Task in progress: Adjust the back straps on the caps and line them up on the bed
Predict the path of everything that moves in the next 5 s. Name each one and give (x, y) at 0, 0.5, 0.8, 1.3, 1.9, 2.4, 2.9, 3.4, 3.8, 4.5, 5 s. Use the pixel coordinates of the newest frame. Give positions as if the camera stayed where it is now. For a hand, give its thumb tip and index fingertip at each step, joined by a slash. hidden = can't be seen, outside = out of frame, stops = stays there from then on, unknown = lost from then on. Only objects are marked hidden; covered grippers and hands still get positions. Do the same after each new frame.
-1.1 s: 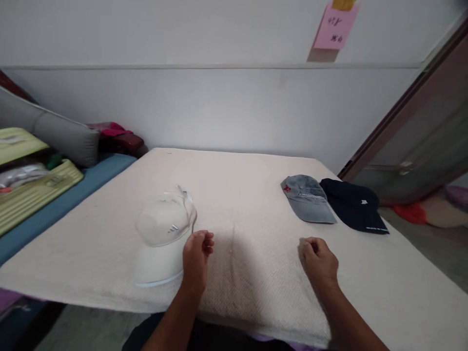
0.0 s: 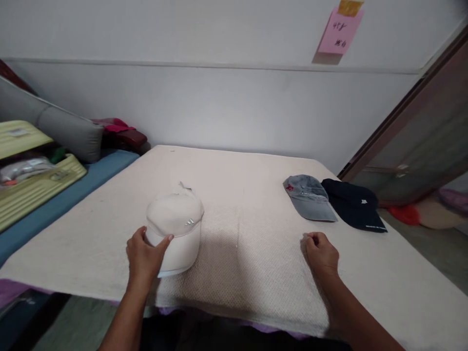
beige cap: (175, 229) (176, 229) (175, 228) (177, 227) (177, 227) (155, 207) (194, 195) (269, 252) (284, 270) (278, 288) (274, 302)
left hand: (170, 233)/(145, 226) (155, 230)/(153, 234) (153, 230)/(149, 230) (178, 248)/(160, 232) (185, 260)/(176, 236) (145, 241)/(141, 224) (198, 234)/(204, 221) (272, 295)/(275, 270) (234, 228)/(247, 236) (261, 256)/(263, 248) (266, 261)/(272, 257)
right hand: (307, 238)/(307, 237) (309, 238)/(307, 237) (309, 238)/(307, 237) (308, 238)/(307, 237) (308, 237)/(307, 237) (309, 238)/(307, 237) (305, 232)/(305, 234) (294, 238)/(288, 230) (319, 257)/(307, 240) (327, 269)/(309, 256) (310, 237)/(304, 236)

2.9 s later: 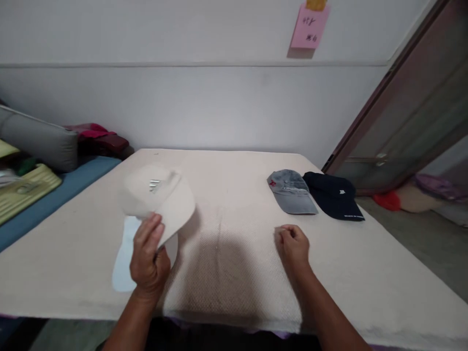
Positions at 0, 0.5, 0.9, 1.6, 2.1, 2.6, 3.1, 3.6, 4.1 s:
beige cap: (159, 200) (247, 252) (262, 269) (254, 289) (250, 303) (247, 306) (252, 310) stops
left hand: (163, 241)/(163, 227) (242, 297)/(246, 271) (209, 230)/(222, 237) (231, 258)/(235, 249) (238, 262)/(245, 257) (238, 257)/(243, 252) (247, 252)/(248, 255) (250, 254)/(251, 257) (253, 256)/(252, 259)
right hand: (282, 228)/(282, 230) (268, 236)/(264, 227) (289, 253)/(280, 236) (296, 265)/(280, 253) (283, 234)/(278, 233) (269, 244)/(265, 248) (263, 255)/(263, 263) (261, 258)/(261, 268) (260, 257)/(262, 270)

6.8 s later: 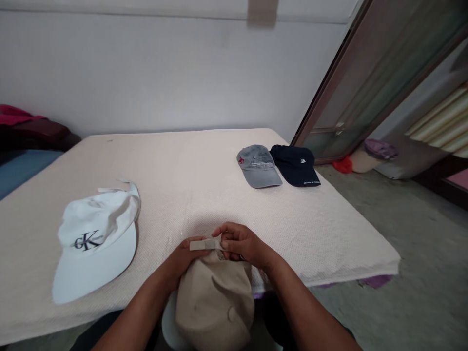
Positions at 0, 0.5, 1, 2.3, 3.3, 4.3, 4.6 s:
beige cap: (214, 299) (215, 298) (216, 297) (220, 293) (203, 234) (221, 168) (219, 167)
left hand: (213, 250)/(216, 244) (213, 247)/(216, 247) (213, 249)/(218, 249) (208, 234)/(215, 242) unknown
right hand: (221, 245)/(215, 238) (222, 246)/(215, 237) (219, 247)/(213, 240) (220, 236)/(216, 234) (240, 217)/(231, 215) (232, 182)/(238, 186) (230, 184)/(234, 190)

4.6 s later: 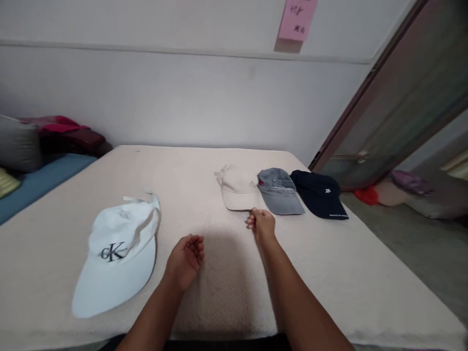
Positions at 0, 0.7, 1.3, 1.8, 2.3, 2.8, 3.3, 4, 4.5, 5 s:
white CK cap: (117, 254) (117, 254) (115, 252) (192, 267) (211, 311) (233, 309) (246, 325) (255, 329) (253, 334) (250, 335)
left hand: (195, 237)/(197, 237) (80, 252)/(72, 249) (98, 258)/(92, 252) (160, 287)/(171, 259) unknown
right hand: (252, 207)/(255, 214) (201, 251)/(202, 253) (196, 250)/(198, 253) (231, 229)/(221, 227) (249, 272)/(237, 258) (265, 278)/(255, 265) (277, 257)/(275, 252) (279, 249)/(278, 253) (264, 261)/(269, 272) (260, 264)/(264, 272)

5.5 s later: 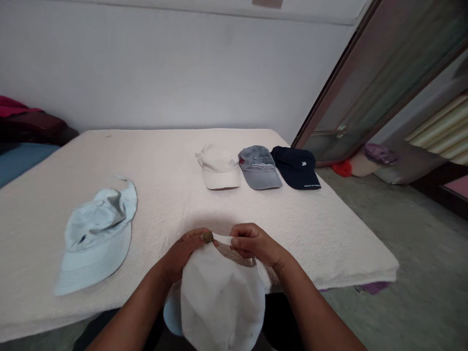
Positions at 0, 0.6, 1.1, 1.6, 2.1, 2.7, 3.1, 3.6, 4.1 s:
white CK cap: (221, 295) (222, 298) (222, 300) (225, 306) (223, 299) (227, 298) (229, 302) (229, 307) (226, 293)
left hand: (212, 237)/(212, 245) (216, 238)/(218, 248) (217, 240)/(220, 251) (225, 256)/(227, 252) (217, 243)/(227, 251) (219, 247)/(226, 246) (226, 254)/(229, 250) (225, 251)/(231, 254) (212, 236)/(217, 237)
right hand: (231, 241)/(235, 247) (233, 242)/(232, 246) (232, 242)/(234, 247) (226, 251)/(218, 242) (235, 240)/(226, 239) (237, 243)/(229, 232) (230, 245)/(224, 238) (223, 254)/(220, 247) (232, 238)/(227, 236)

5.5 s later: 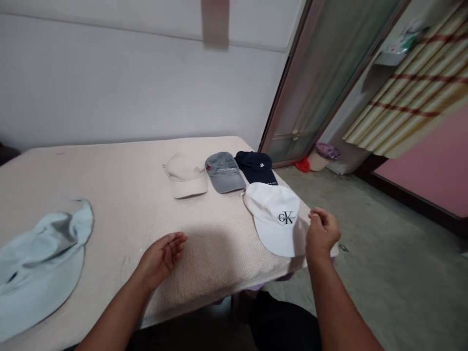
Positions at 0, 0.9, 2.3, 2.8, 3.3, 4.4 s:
pale blue cap: (38, 268) (38, 268) (157, 284) (147, 304) (159, 295) (166, 308)
left hand: (177, 237)/(182, 234) outside (113, 246)/(139, 247) (124, 297)/(141, 273) (142, 244)/(158, 244) (154, 248)/(159, 252)
right hand: (310, 215)/(310, 209) (150, 253)/(146, 256) (168, 258)/(164, 238) (175, 270)/(163, 267) (194, 224)/(191, 225) (179, 244)/(181, 256)

